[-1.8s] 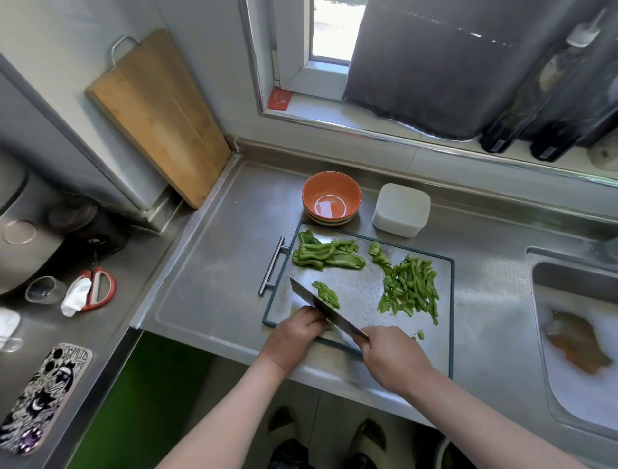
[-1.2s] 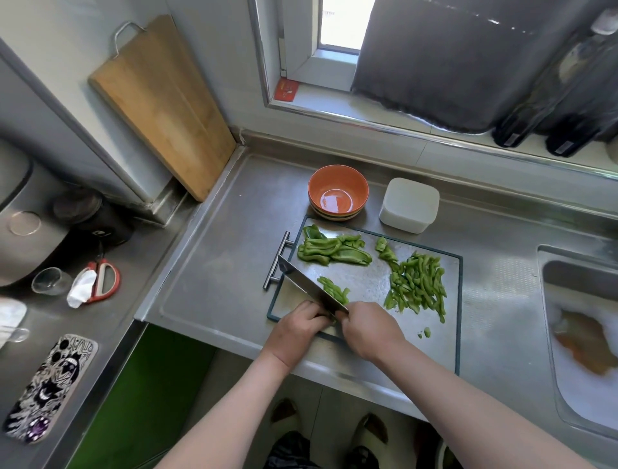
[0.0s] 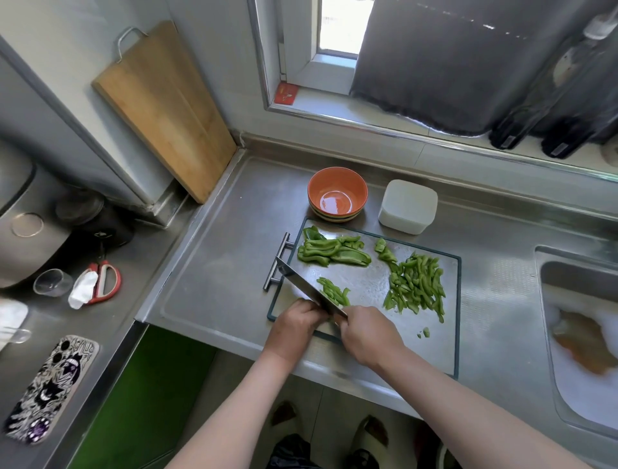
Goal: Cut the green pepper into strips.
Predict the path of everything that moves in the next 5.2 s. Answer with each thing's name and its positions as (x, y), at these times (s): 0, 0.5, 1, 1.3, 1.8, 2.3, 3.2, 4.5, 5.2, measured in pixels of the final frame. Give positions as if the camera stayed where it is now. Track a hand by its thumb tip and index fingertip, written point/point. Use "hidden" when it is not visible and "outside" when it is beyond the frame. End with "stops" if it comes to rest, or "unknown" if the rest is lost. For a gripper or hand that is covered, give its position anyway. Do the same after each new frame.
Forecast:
steel cleaver: (317, 294) (333, 312) (314, 294) (313, 294) (327, 306) (318, 300) (419, 270) (423, 293) (439, 249)
small bunch of green pepper strips: (333, 291) (334, 294) (334, 291) (333, 291) (339, 293) (338, 293) (389, 288) hidden hidden
left hand: (325, 317)/(327, 317) (322, 316)/(323, 318) (324, 315)/(323, 319) (322, 316)/(322, 318) (321, 313)/(318, 318) (321, 314)/(319, 319) (367, 289)/(375, 273) (385, 278)/(415, 287) (379, 251)/(394, 240)
right hand: (340, 316)/(346, 332) (360, 334)/(364, 353) (336, 314)/(343, 325) (341, 315)/(344, 325) (352, 326)/(358, 343) (347, 326)/(350, 338) (445, 290)/(445, 308) (463, 300)/(449, 294) (463, 287)/(459, 292)

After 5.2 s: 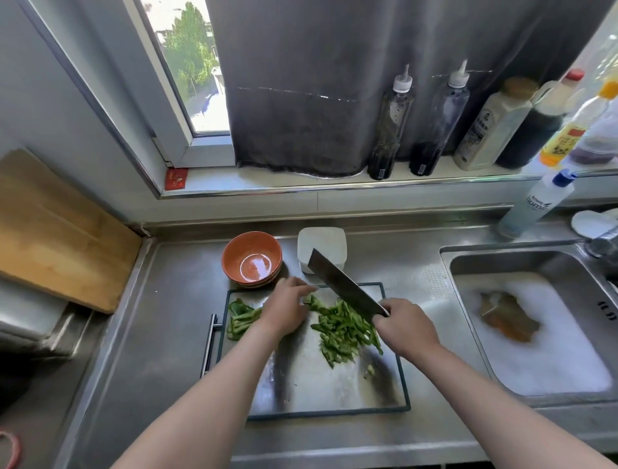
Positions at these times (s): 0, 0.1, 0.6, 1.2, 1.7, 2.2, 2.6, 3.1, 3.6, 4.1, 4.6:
steel cleaver: (351, 291) (346, 291) (327, 303) (289, 362) (286, 358) (286, 359) (286, 356) (283, 354) (286, 355) (279, 354) (261, 348)
green pepper piece: (315, 305) (317, 306) (300, 333) (278, 370) (277, 376) (277, 371) (278, 363) (280, 363) (279, 363) (279, 363) (279, 369)
left hand: (305, 306)/(316, 289) (313, 309)/(323, 294) (299, 342)/(300, 336) (273, 391)/(273, 378) (276, 379)/(280, 360) (272, 376)/(277, 370) (275, 365)/(276, 364) (274, 368)/(275, 362) (274, 368)/(275, 361) (274, 369)/(274, 362) (273, 373)/(274, 367)
right hand: (381, 320)/(379, 327) (375, 320)/(372, 327) (352, 327)/(354, 336) (316, 367)/(318, 379) (315, 369)/(316, 380) (309, 369)/(320, 384) (314, 363)/(319, 380) (314, 365)/(322, 383) (317, 365)/(325, 383) (310, 365)/(317, 381) (301, 363)/(299, 373)

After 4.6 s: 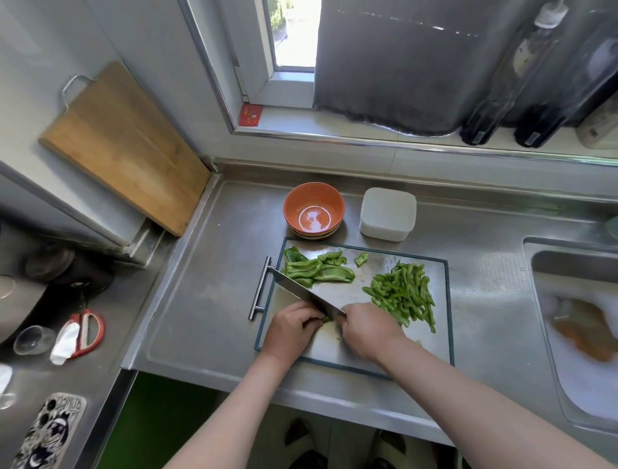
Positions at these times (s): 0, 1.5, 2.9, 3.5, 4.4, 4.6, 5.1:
steel cleaver: (312, 297) (415, 276) (361, 276) (405, 256) (360, 318) stops
green pepper piece: (325, 320) (313, 321) hidden hidden hidden hidden hidden
small green pepper chunk: (361, 258) (361, 258) (361, 258) (352, 281) (336, 319) (344, 322) (348, 324)
left hand: (319, 323)/(321, 317) (402, 350)/(408, 342) (325, 288)/(334, 282) (360, 253)/(363, 255) (333, 324)/(334, 317) (338, 335)/(345, 328) (340, 324)/(340, 321)
right hand: (349, 320)/(346, 328) (441, 295)/(451, 317) (380, 292)/(387, 318) (424, 278)/(428, 300) (386, 335)/(390, 360) (380, 336)/(386, 360) (381, 327)/(386, 350)

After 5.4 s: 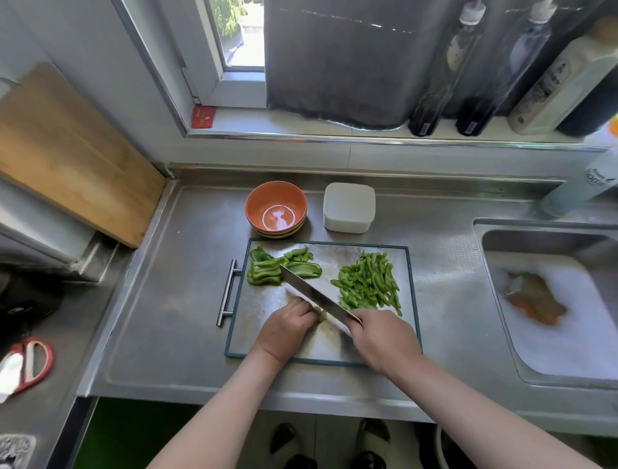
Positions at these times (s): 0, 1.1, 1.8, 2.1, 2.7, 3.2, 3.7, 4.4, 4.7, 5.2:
steel cleaver: (325, 303) (313, 299) (349, 269) (357, 267) (377, 267) (332, 295) (318, 309) stops
left hand: (311, 317)/(314, 317) (317, 317)/(318, 316) (315, 285)/(322, 268) (334, 274)/(342, 261) (384, 335)/(389, 323) (302, 320)/(308, 316) (312, 327)/(313, 326) (310, 326)/(313, 323) (313, 321)/(313, 323) (313, 318)/(316, 320)
right hand: (350, 315)/(357, 337) (339, 314)/(341, 328) (375, 288)/(390, 309) (379, 284)/(390, 304) (397, 286)/(415, 304) (355, 309)/(366, 333) (340, 323)/(351, 346) (346, 323)/(358, 349) stops

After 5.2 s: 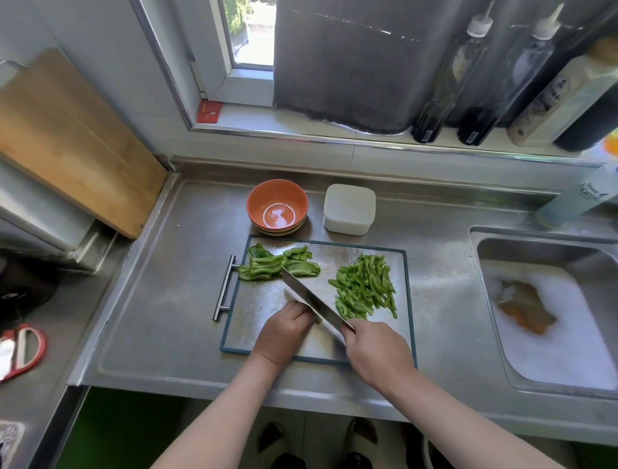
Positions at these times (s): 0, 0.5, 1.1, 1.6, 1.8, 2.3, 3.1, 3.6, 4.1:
steel cleaver: (321, 307) (322, 307) (319, 308) (317, 307) (320, 298) (342, 278) (341, 309) (307, 315) (293, 321)
left hand: (310, 317)/(313, 319) (309, 319)/(312, 319) (309, 319)/(313, 318) (310, 318)/(313, 318) (313, 315)/(314, 317) (303, 291)/(308, 284) (303, 266)/(319, 261) (282, 338)/(289, 325) (291, 334)/(295, 328)
right hand: (346, 322)/(353, 346) (348, 324)/(353, 346) (348, 327)/(349, 347) (343, 324)/(343, 338) (341, 311)/(350, 332) (365, 290)/(377, 314) (380, 319)/(376, 319) (337, 328)/(342, 348) (325, 336)/(323, 340)

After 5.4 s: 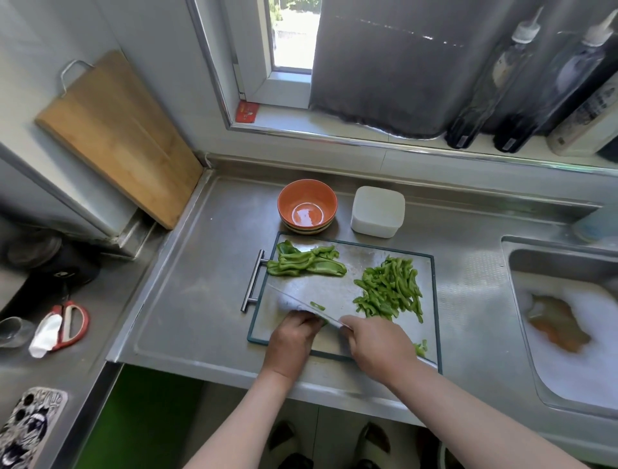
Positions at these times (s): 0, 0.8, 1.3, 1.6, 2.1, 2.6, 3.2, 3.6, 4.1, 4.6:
steel cleaver: (316, 312) (305, 298) (327, 317) (305, 304) (323, 315) (303, 300) (321, 312) (306, 299) (333, 297) (385, 276)
left hand: (320, 325)/(323, 321) (319, 323)/(322, 323) (320, 323)/(323, 320) (318, 326)/(321, 322) (318, 322)/(317, 318) (316, 320)/(317, 321) (317, 319)/(317, 317) (316, 317)/(316, 318) (314, 312)/(302, 290) (329, 293)/(337, 281)
right hand: (348, 326)/(349, 337) (330, 313)/(334, 327) (360, 335)/(370, 354) (334, 321)/(337, 335) (358, 333)/(365, 351) (328, 316)/(332, 330) (350, 332)/(359, 351) (335, 323)/(337, 336) (360, 313)/(372, 333) (429, 288)/(420, 285)

